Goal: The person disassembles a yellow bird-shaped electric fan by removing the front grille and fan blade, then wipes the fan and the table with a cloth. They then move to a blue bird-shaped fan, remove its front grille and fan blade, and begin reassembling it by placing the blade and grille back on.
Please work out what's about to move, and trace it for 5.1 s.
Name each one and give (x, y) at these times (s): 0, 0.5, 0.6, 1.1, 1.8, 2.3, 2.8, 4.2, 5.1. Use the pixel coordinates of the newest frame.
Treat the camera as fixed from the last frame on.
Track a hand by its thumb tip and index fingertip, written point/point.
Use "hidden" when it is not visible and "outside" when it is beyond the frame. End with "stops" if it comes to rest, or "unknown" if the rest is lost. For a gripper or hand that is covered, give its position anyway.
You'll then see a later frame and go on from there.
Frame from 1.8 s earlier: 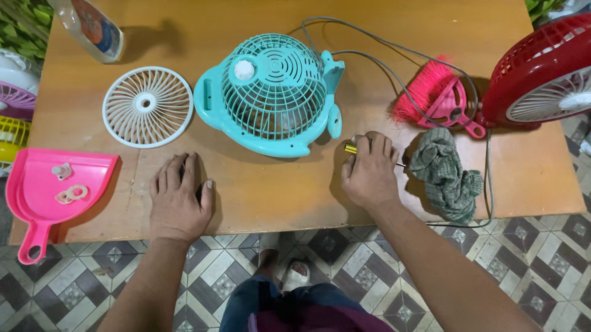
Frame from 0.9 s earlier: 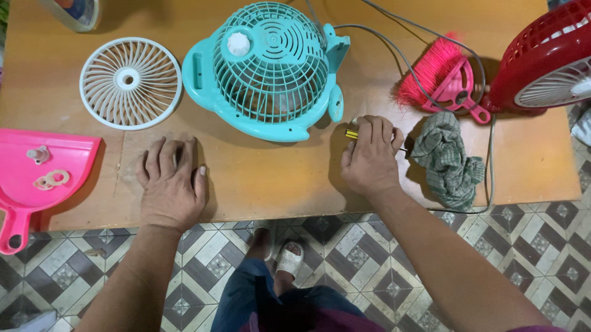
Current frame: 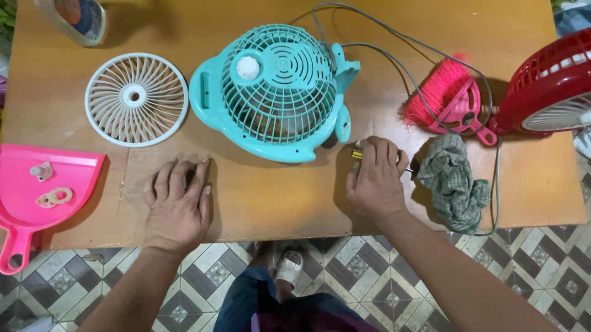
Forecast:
turquoise bird-shaped fan: (273, 94) (273, 94) (273, 94) (273, 94) (273, 94) (273, 94) (273, 94) (271, 108) (269, 61)
yellow and black screwdriver: (357, 155) (358, 157) (358, 156) (358, 158) (356, 160) (356, 159) (357, 160) (352, 141) (377, 87)
left hand: (208, 192)/(206, 161) (208, 189)/(200, 155) (209, 190)/(202, 155) (210, 188)/(204, 154) (209, 192)/(198, 157) (210, 191)/(202, 156) (212, 191)/(203, 157) (206, 118)/(216, 120) (205, 103)/(216, 103)
right hand: (356, 169)/(363, 142) (355, 169)/(362, 145) (355, 168)/(361, 145) (355, 170)/(364, 137) (353, 175)/(364, 139) (355, 173)/(362, 143) (355, 173)/(363, 145) (338, 143)/(342, 150) (359, 88)/(359, 94)

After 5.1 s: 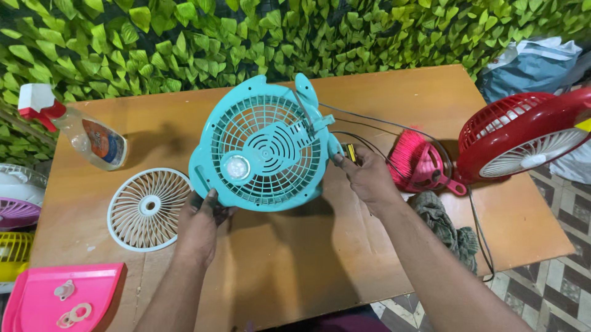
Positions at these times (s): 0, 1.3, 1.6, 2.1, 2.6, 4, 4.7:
turquoise bird-shaped fan: (263, 149) (266, 165) (265, 166) (264, 165) (265, 162) (266, 165) (265, 167)
yellow and black screwdriver: (351, 153) (353, 197) (334, 215) (321, 205) hidden (316, 223) (319, 206)
left hand: (213, 190)/(221, 188) (226, 215)/(221, 202) (227, 215)/(222, 201) (226, 215)/(222, 201) (226, 217)/(219, 202) (227, 216)/(223, 203) (226, 218)/(218, 203)
right hand: (337, 157)/(338, 161) (342, 199)/(353, 194) (325, 216)/(341, 215) (327, 215)/(337, 213) (327, 214)/(333, 210) (307, 223)/(320, 204) (325, 209)/(347, 213)

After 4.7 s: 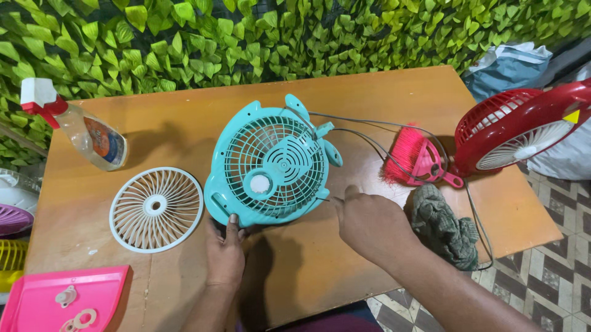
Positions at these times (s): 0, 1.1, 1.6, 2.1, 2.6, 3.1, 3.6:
turquoise bird-shaped fan: (270, 165) (269, 165) (269, 163) (275, 172) (278, 177) stops
yellow and black screwdriver: (331, 200) (332, 202) (329, 199) (346, 211) (336, 205) hidden hidden
left hand: (233, 216)/(223, 203) (232, 216)/(222, 203) (234, 215)/(229, 207) (246, 219)/(247, 223) (236, 213)/(245, 226) (240, 216)/(244, 225) (240, 218)/(243, 227)
right hand: (337, 203)/(357, 207) (339, 216)/(347, 202) (334, 206)/(346, 198) (329, 209)/(335, 214) (322, 204)/(332, 205) (308, 205)/(332, 214) (306, 214)/(321, 209)

